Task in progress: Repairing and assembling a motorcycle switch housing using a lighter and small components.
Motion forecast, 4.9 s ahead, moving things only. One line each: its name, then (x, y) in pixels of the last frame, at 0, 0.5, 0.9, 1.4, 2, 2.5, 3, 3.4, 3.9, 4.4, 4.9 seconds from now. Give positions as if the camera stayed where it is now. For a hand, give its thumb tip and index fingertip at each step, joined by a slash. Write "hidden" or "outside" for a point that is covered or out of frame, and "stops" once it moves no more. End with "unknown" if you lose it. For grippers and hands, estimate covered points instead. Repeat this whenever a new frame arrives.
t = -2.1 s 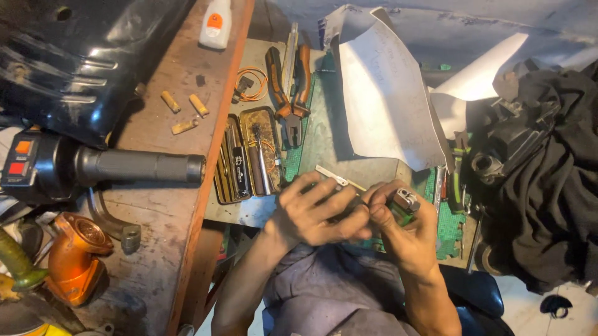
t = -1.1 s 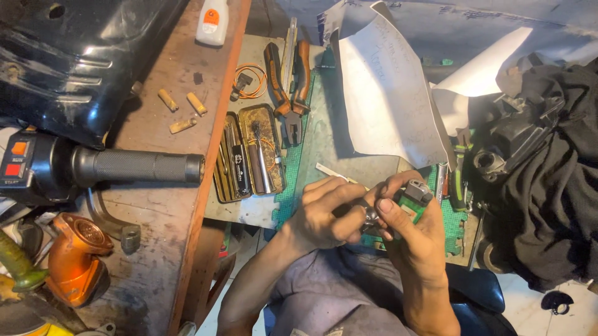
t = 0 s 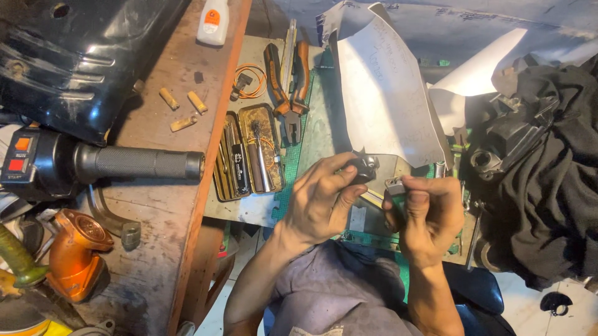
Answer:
green lighter: (397, 196) (395, 206) (390, 192) (412, 190) (391, 203) (423, 191) (399, 206) (362, 231) (410, 215) (380, 214) (390, 190)
black PRO emblem plate: (361, 169) (361, 173) (360, 176) (366, 184) (346, 206) (343, 191) (339, 185) (340, 192) (341, 187) (351, 175) (345, 169)
left hand: (365, 188)/(348, 173) (362, 185)/(347, 171) (359, 189)/(345, 173) (371, 203)/(356, 163) (365, 205)/(340, 167) (339, 200)/(332, 163) (326, 193)/(325, 155) (334, 194)/(331, 166) (341, 175)/(331, 154) (320, 186)/(340, 128) (341, 175)/(334, 137)
right hand: (418, 190)/(413, 184) (413, 202)/(415, 194) (399, 178)/(400, 171) (379, 183)/(385, 176) (360, 204)/(366, 196) (395, 186)/(395, 183) (374, 204)/(388, 185) (353, 237)/(351, 193) (402, 228)/(413, 195) (400, 211)/(387, 193) (396, 186)/(395, 168)

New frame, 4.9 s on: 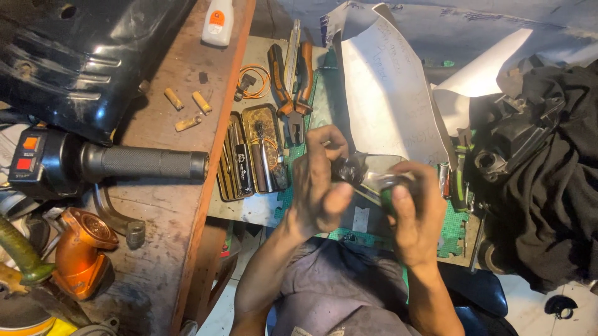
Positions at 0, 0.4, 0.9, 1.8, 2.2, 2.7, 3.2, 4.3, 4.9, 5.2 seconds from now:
green lighter: (392, 191) (418, 194) (413, 194) (399, 185) (396, 180) (391, 173) (385, 165) stops
black PRO emblem plate: (348, 171) (345, 178) (346, 175) (344, 164) (366, 176) (356, 186) (347, 209) (348, 215) (346, 201) (346, 214)
left hand: (343, 176)/(336, 138) (350, 189)/(336, 178) (333, 186)/(340, 174) (280, 169)/(310, 136) (331, 190)/(343, 148) (360, 207)/(361, 197) (371, 228)/(371, 207) (376, 233)/(368, 209) (356, 224)/(355, 213) (368, 228)/(367, 219)
right hand: (399, 188)/(398, 169) (411, 197)/(427, 173) (413, 195)/(418, 171) (410, 182)/(423, 166) (362, 199)/(404, 168) (362, 206)/(406, 183) (366, 211)/(399, 194) (369, 218)/(397, 198) (362, 217)/(407, 193) (375, 214)/(392, 196)

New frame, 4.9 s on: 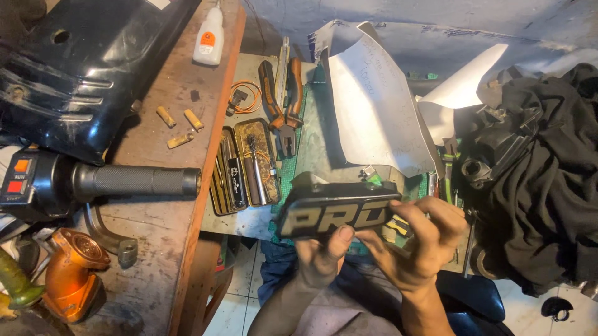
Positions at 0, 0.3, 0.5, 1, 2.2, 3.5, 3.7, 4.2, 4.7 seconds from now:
black PRO emblem plate: (337, 213) (338, 226) (340, 233) (342, 243) (348, 222) (343, 207) (336, 202) (338, 194) (347, 203)
left hand: (348, 236)/(347, 225) (360, 239)/(358, 231) (362, 243)/(361, 234) (354, 239)/(343, 221) (361, 227)/(358, 220) (352, 226)/(353, 202) (342, 222)/(337, 186) (333, 192)/(343, 170) (340, 199)/(323, 154)
right hand: (353, 229)/(396, 204) (366, 226)/(381, 207) (361, 228)/(382, 209) (360, 230)/(399, 194) (372, 214)/(378, 205) (375, 224)/(383, 220) (376, 216)/(385, 210) (354, 215)/(364, 201) (362, 219)/(377, 202)

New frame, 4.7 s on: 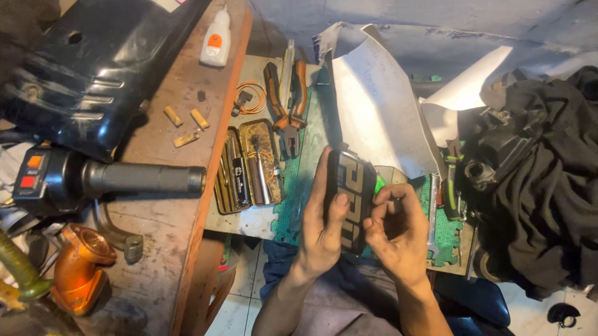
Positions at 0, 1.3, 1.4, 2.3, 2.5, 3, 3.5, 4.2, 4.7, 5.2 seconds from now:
black PRO emblem plate: (349, 201) (366, 215) (364, 216) (370, 220) (366, 204) (362, 212) (362, 216) (367, 216) (363, 221) (364, 204)
left hand: (343, 197)/(327, 152) (368, 221)/(359, 167) (367, 223)/(363, 170) (373, 220)/(372, 170) (371, 215)/(363, 162) (361, 223)/(366, 172) (363, 231)/(367, 175) (359, 209)/(372, 170) (367, 197)/(355, 183) (367, 205)/(358, 189)
right hand: (364, 218)/(380, 201) (396, 200)/(398, 198) (402, 197)/(402, 203) (403, 196)/(409, 206) (397, 201)/(401, 169) (379, 209)/(392, 175) (386, 211)/(393, 185) (390, 206)/(397, 170) (380, 200)/(379, 174) (385, 217)/(385, 188)

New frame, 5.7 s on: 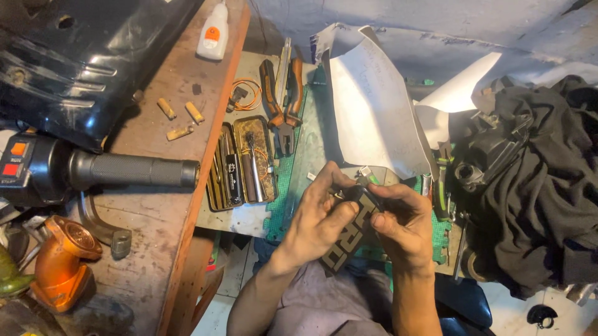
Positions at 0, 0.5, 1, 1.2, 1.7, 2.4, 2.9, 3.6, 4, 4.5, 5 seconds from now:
black PRO emblem plate: (350, 227) (352, 226) (350, 228) (355, 234) (384, 238) (386, 237) (388, 238) (385, 238) (385, 239) (384, 237) (373, 222)
left hand: (354, 205)/(349, 193) (351, 206)/(346, 192) (352, 209)/(346, 192) (352, 208)/(345, 199) (357, 214)/(357, 197) (361, 210)/(357, 203) (358, 203)/(359, 202) (360, 212)/(358, 200) (361, 211)/(358, 202) (356, 197)/(359, 191) (339, 184)/(347, 169)
right hand: (377, 220)/(376, 193) (375, 219)/(375, 193) (375, 218)/(374, 195) (379, 220)/(376, 197) (391, 201)/(387, 193) (389, 199)/(388, 197) (390, 198)/(391, 196) (387, 199)/(391, 199) (389, 201)/(392, 200) (388, 195)/(393, 196) (391, 185)/(389, 189)

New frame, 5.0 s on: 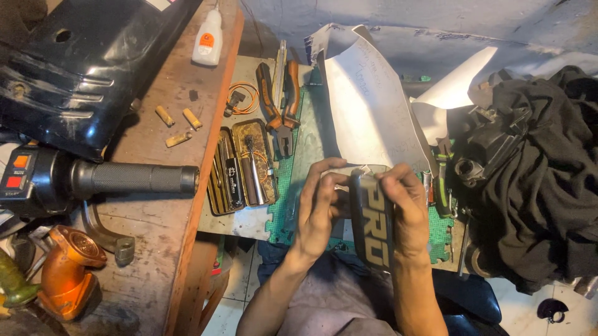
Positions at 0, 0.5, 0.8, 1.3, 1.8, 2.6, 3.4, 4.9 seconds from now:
black PRO emblem plate: (372, 219) (347, 195) (353, 199) (347, 209) (319, 180) (350, 204) (348, 208) (349, 209)
left hand: (336, 183)/(344, 168) (341, 191)/(335, 159) (367, 221)/(343, 166) (349, 200)/(339, 171) (332, 178)/(327, 157) (350, 225)/(346, 201) (359, 229)/(353, 207) (350, 227)/(341, 215)
right hand: (388, 182)/(387, 186) (357, 219)/(372, 159) (377, 197)/(383, 175) (372, 192)/(365, 179) (354, 220)/(353, 211) (390, 210)/(414, 163) (373, 205)/(380, 196) (354, 224)/(364, 214)

